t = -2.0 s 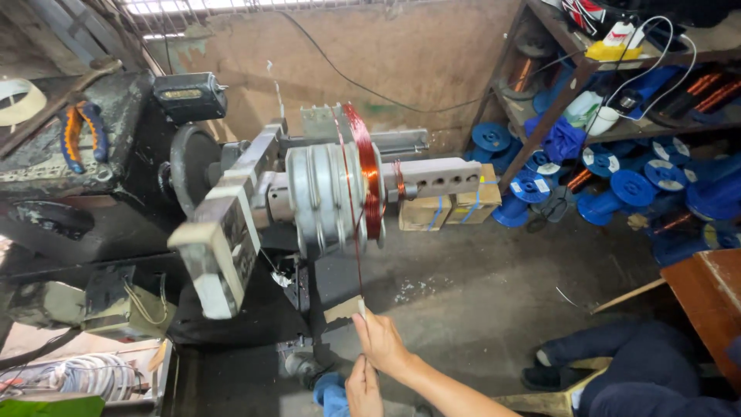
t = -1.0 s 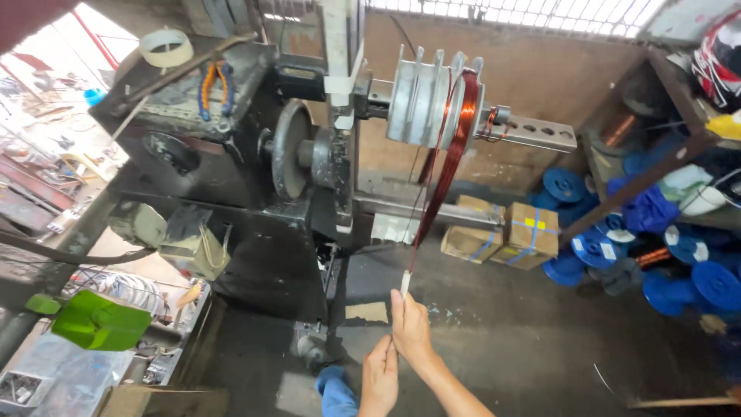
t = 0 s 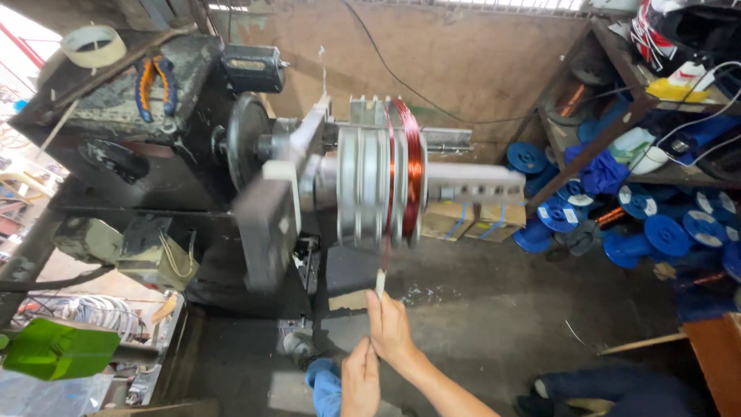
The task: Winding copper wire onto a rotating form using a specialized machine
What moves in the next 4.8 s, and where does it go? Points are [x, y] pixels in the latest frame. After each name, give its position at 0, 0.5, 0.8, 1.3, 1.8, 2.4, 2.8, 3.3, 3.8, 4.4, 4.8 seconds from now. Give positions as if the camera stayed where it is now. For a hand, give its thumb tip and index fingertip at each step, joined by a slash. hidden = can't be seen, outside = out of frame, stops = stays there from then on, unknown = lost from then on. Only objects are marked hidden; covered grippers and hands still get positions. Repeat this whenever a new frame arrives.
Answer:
small white wire guide tube: [380, 281] [375, 299] [375, 299] [371, 318] [370, 317] [379, 312] [375, 322] [378, 318] [376, 306] [375, 299] [375, 293]
copper wire strand: [386, 250] [379, 263] [383, 265] [375, 285] [375, 284] [385, 278] [379, 287] [386, 277] [382, 252] [379, 271] [379, 265]
left hand: [371, 347]/[376, 359] [372, 357]/[372, 375] [370, 353]/[373, 371] [373, 360]/[374, 373] [369, 362]/[374, 375] [372, 357]/[377, 372] [373, 365]/[381, 374] [374, 359]/[379, 358] [371, 356]/[377, 366] [373, 353]/[376, 369] [373, 346]/[375, 364]
right hand: [370, 296]/[375, 312] [368, 310]/[372, 327] [369, 310]/[371, 322] [364, 322]/[366, 323] [364, 326]/[365, 323] [370, 317]/[373, 328] [369, 330]/[370, 330] [371, 321]/[374, 331] [369, 314]/[371, 325] [369, 312]/[372, 316] [369, 304]/[370, 312]

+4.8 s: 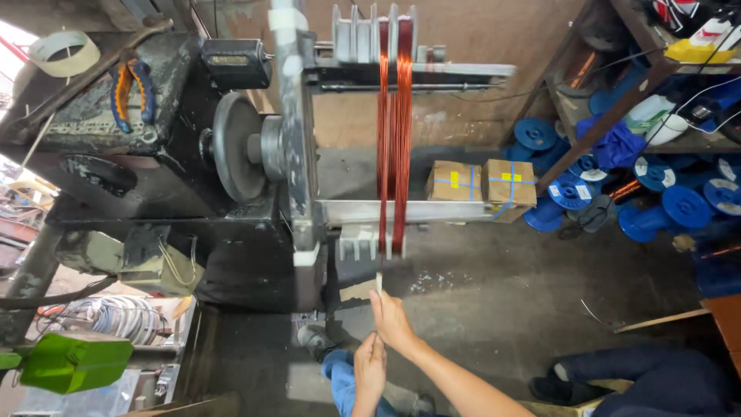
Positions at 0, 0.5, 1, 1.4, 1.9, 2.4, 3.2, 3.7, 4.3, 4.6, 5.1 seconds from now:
small white wire guide tube: [379, 284] [378, 287] [380, 290] [378, 284] [381, 291] [382, 291] [377, 284] [383, 292] [384, 301] [382, 290] [378, 304]
copper wire strand: [381, 255] [381, 258] [383, 259] [384, 245] [384, 245] [390, 244] [382, 247] [393, 250] [389, 274] [389, 239] [381, 278]
right hand: [373, 296]/[374, 304] [371, 299]/[373, 308] [373, 303]/[373, 299] [371, 296]/[374, 308] [374, 301]/[379, 315] [374, 300]/[379, 313] [371, 295]/[375, 309] [375, 301]/[379, 313] [376, 311]/[380, 319] [373, 299]/[379, 315] [370, 308]/[373, 315]

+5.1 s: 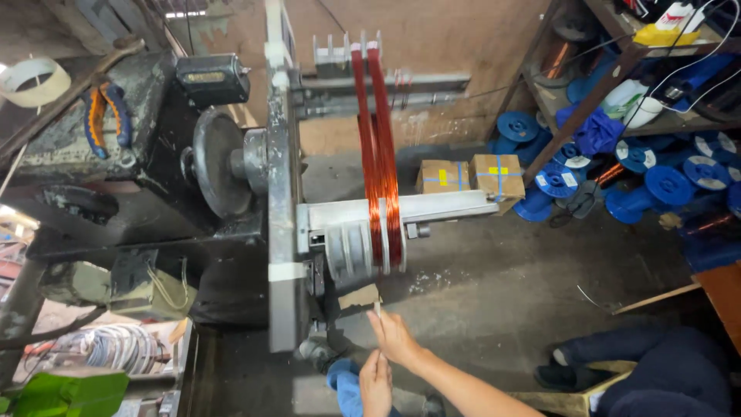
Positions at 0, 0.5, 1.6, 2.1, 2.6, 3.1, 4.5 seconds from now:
small white wire guide tube: [377, 309] [377, 292] [377, 290] [377, 284] [379, 309] [381, 305] [385, 295]
copper wire strand: [379, 283] [377, 248] [376, 263] [376, 246] [382, 260] [381, 277] [386, 271]
left hand: [383, 352]/[389, 364] [380, 344]/[386, 360] [383, 339]/[387, 355] [380, 338]/[389, 348] [383, 357]/[389, 371] [385, 351]/[392, 364] [387, 345]/[391, 362]
right hand: [370, 314]/[374, 320] [370, 301]/[373, 311] [372, 301]/[373, 307] [370, 296]/[377, 310] [372, 315]/[379, 328] [374, 314]/[374, 303] [377, 304]/[383, 315]

